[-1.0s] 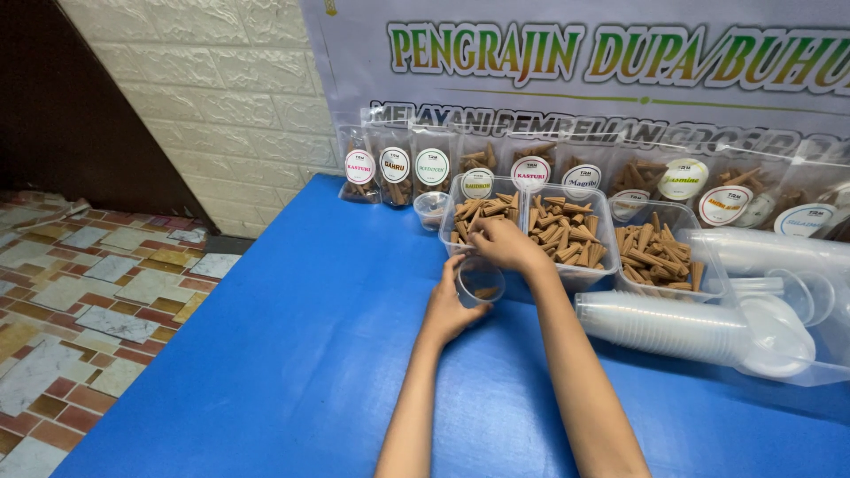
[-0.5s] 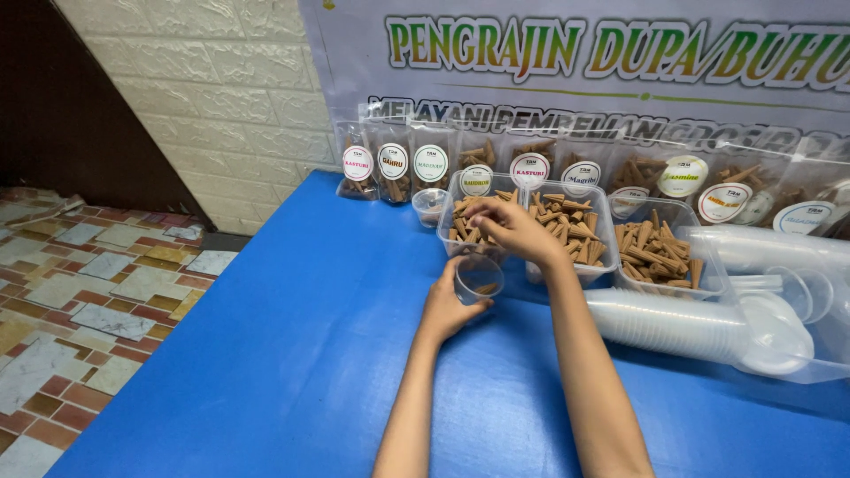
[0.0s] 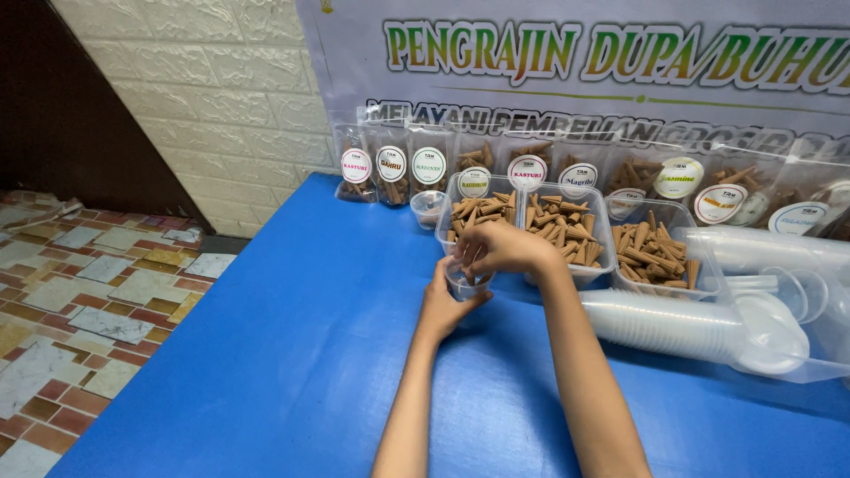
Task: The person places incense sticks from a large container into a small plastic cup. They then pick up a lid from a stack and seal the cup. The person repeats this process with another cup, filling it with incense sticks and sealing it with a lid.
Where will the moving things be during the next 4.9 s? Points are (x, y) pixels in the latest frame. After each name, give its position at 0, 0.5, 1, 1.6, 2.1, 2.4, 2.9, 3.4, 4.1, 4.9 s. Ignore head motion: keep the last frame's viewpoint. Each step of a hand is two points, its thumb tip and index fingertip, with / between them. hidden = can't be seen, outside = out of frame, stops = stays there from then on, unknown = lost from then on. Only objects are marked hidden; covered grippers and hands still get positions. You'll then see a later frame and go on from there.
small clear plastic cup: (467, 280) (471, 277) (471, 279) (471, 277) (473, 278) (472, 281) (473, 277) (472, 279) (474, 277) (521, 291)
brown incense cone: hidden hidden hidden hidden (476, 240) (473, 273) (466, 276) (465, 275) (467, 275) hidden
left hand: (496, 294)/(461, 256) (497, 291)/(464, 256) (497, 296)/(466, 258) (496, 295)/(465, 258) (496, 295)/(465, 258) (497, 295)/(465, 260) (496, 293)/(466, 257) (498, 294)/(467, 257) (499, 293)/(466, 257) (540, 326)/(514, 269)
right hand: (467, 278)/(456, 259) (463, 252)/(457, 245) (450, 221)/(464, 240) (455, 228)/(466, 240) (479, 243)/(472, 230) (475, 273)/(470, 259) (463, 246)/(467, 235) (461, 240)/(471, 250) (479, 245)/(479, 239) unknown

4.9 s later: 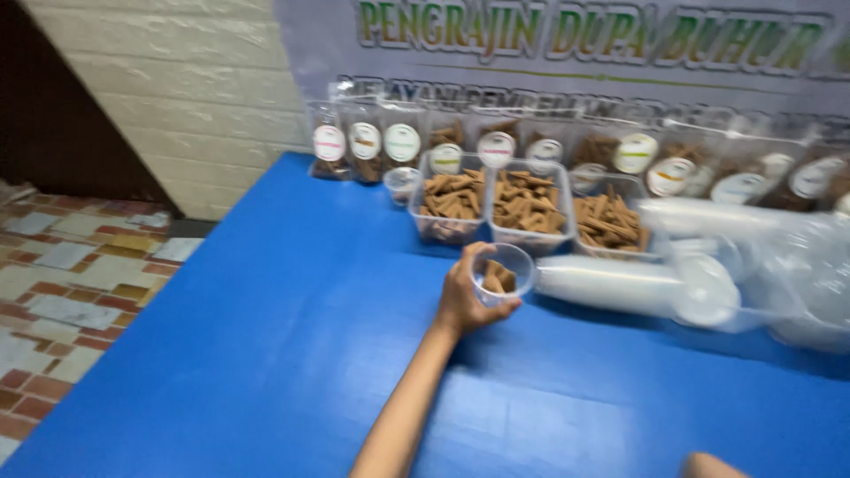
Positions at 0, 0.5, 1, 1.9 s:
small clear plastic cup: (501, 275) (625, 386) (626, 375) (624, 374)
left hand: (519, 309)/(493, 253) (635, 431)/(621, 358) (635, 418)/(615, 346) (633, 416)/(609, 338)

